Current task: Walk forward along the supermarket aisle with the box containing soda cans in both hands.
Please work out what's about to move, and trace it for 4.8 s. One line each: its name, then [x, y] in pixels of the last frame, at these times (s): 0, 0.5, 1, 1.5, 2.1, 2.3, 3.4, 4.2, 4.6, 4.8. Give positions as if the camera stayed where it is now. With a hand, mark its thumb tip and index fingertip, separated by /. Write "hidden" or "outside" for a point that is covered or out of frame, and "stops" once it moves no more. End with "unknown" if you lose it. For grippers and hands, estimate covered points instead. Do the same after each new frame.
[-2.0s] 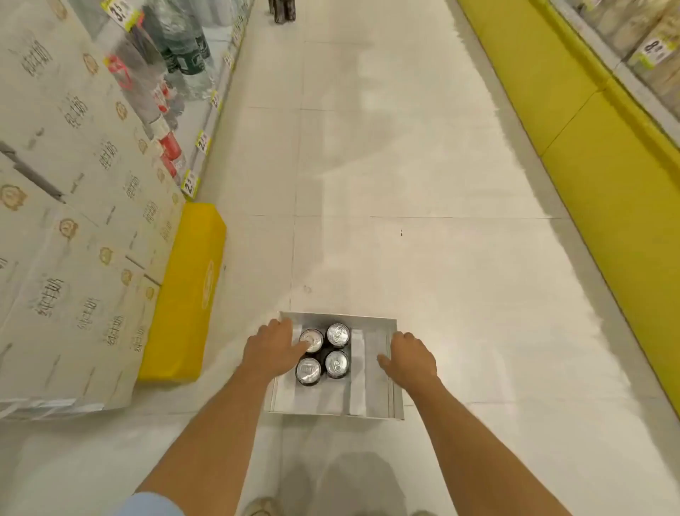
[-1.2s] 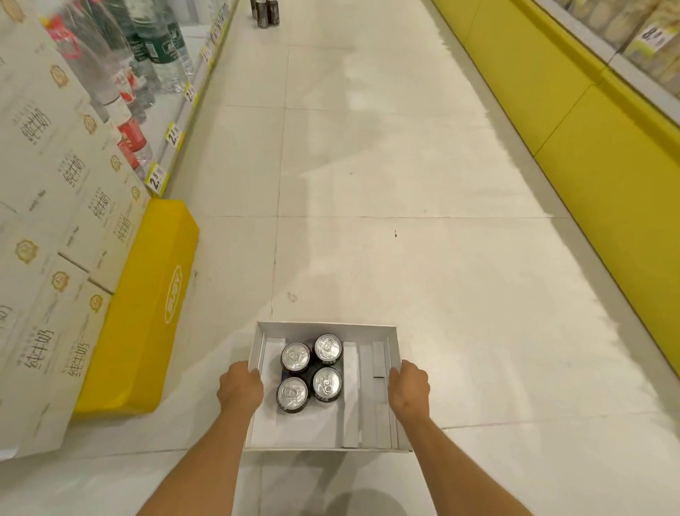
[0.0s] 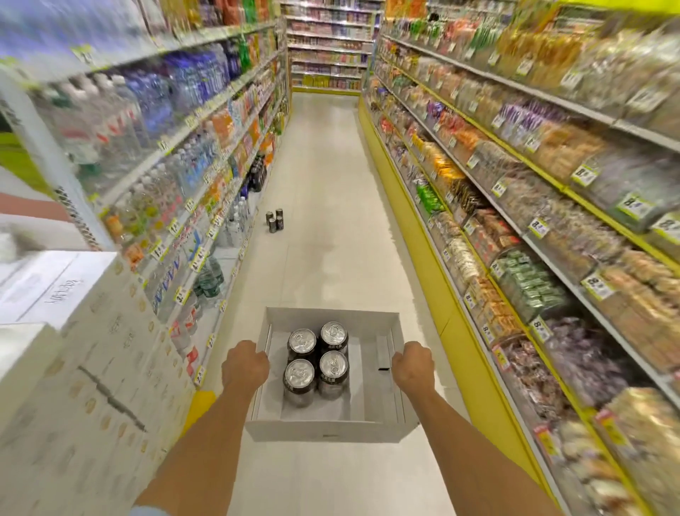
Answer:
white cardboard box: [331, 375] [345, 319] [330, 241] [334, 199] [345, 162] [343, 157] [338, 123] [314, 120] [305, 132] [304, 145]
black Pepsi can: [300, 381] [313, 323] [306, 241] [317, 198] [332, 162] [332, 156] [330, 123] [310, 123] [305, 137] [305, 150]
black Pepsi can: [333, 373] [346, 316] [332, 242] [335, 202] [345, 166] [344, 160] [338, 127] [313, 124] [305, 137] [304, 150]
black Pepsi can: [302, 346] [318, 287] [308, 209] [319, 172] [335, 138] [334, 135] [331, 105] [307, 106] [300, 119] [299, 133]
black Pepsi can: [334, 337] [348, 281] [332, 213] [335, 178] [345, 146] [344, 143] [336, 113] [308, 113] [298, 127] [296, 141]
left hand: [259, 352]/[250, 354] [270, 294]/[263, 294] [275, 226]/[272, 227] [292, 188]/[290, 189] [312, 155]/[309, 157] [313, 149]/[310, 151] [314, 123]/[311, 126] [296, 126]/[294, 130] [295, 141]/[294, 145] [296, 154]/[298, 158]
right hand: [404, 354]/[405, 363] [419, 301]/[419, 302] [388, 230]/[386, 227] [377, 189]/[377, 186] [377, 154]/[377, 150] [373, 150]/[373, 146] [359, 118]/[358, 115] [325, 113]/[326, 112] [308, 126]/[310, 125] [304, 138]/[306, 140]

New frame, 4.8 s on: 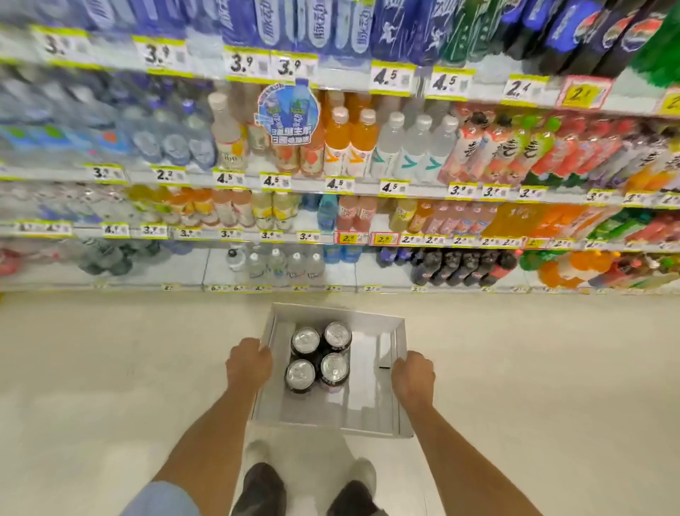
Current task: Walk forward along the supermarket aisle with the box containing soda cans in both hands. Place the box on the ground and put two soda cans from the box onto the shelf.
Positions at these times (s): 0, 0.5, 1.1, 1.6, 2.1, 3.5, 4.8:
white cardboard box: [334, 369] [286, 371] [278, 364] [280, 357] stops
black Pepsi can: [301, 377] [265, 380] [260, 370] [262, 363] [260, 362] [296, 272] outside
black Pepsi can: [334, 371] [286, 372] [277, 364] [278, 357] [276, 357] [325, 270] outside
black Pepsi can: [305, 343] [267, 356] [262, 352] [264, 345] stops
black Pepsi can: [337, 337] [286, 351] [276, 348] [276, 341] [276, 344] [276, 344] hidden
left hand: [264, 349]/[263, 357] [237, 368]/[238, 375] [240, 362]/[242, 368] [242, 355]/[242, 361] [266, 360]/[252, 350] [309, 276]/[301, 253] outside
right hand: [409, 363]/[401, 372] [329, 359]/[326, 365] [312, 351]/[312, 355] [311, 346]/[313, 349] [275, 365]/[283, 346] [317, 269]/[327, 252] outside

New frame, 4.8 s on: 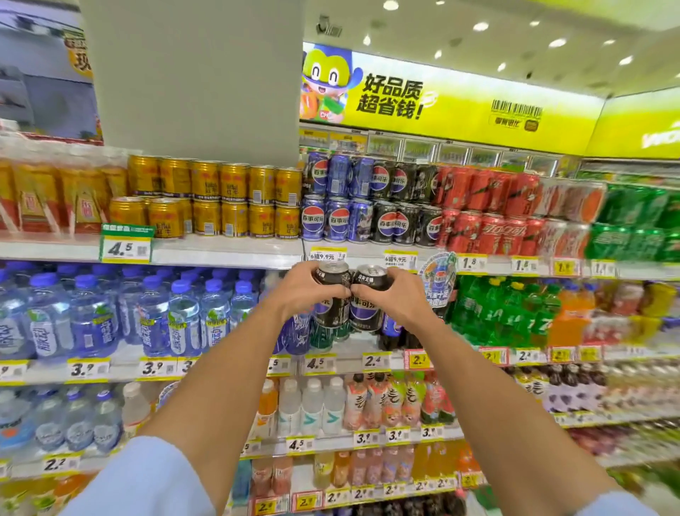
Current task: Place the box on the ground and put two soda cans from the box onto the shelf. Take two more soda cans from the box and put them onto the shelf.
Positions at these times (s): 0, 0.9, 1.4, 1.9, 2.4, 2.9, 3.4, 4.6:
black Pepsi can: [330, 294] [412, 221] [413, 228] stops
black Pepsi can: [368, 297] [443, 220] [440, 229] stops
left hand: [348, 292]/[340, 274] [438, 214]/[412, 204] [432, 225]/[412, 223] [431, 224]/[405, 224] [427, 219]/[398, 213] [367, 277]/[344, 251] [291, 390]/[269, 366] outside
right hand: [353, 285]/[377, 291] [438, 210]/[447, 220] [432, 222]/[437, 224] [434, 222]/[443, 228] [436, 211]/[447, 199] [380, 266]/[390, 246] [301, 385]/[327, 366] outside

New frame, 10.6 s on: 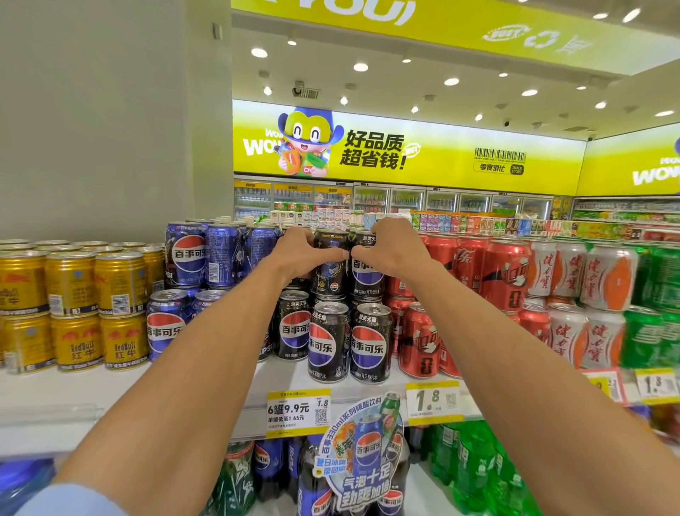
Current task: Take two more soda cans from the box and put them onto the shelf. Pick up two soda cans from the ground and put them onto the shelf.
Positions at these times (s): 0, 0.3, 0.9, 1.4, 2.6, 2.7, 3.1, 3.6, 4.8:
left hand: [349, 254]/[315, 251] [350, 253]/[313, 250] [338, 258]/[306, 256] [294, 370]/[262, 327] outside outside outside outside outside
right hand: [358, 249]/[385, 252] [358, 251]/[380, 254] [355, 246]/[373, 235] [317, 343]/[354, 314] outside outside outside outside outside

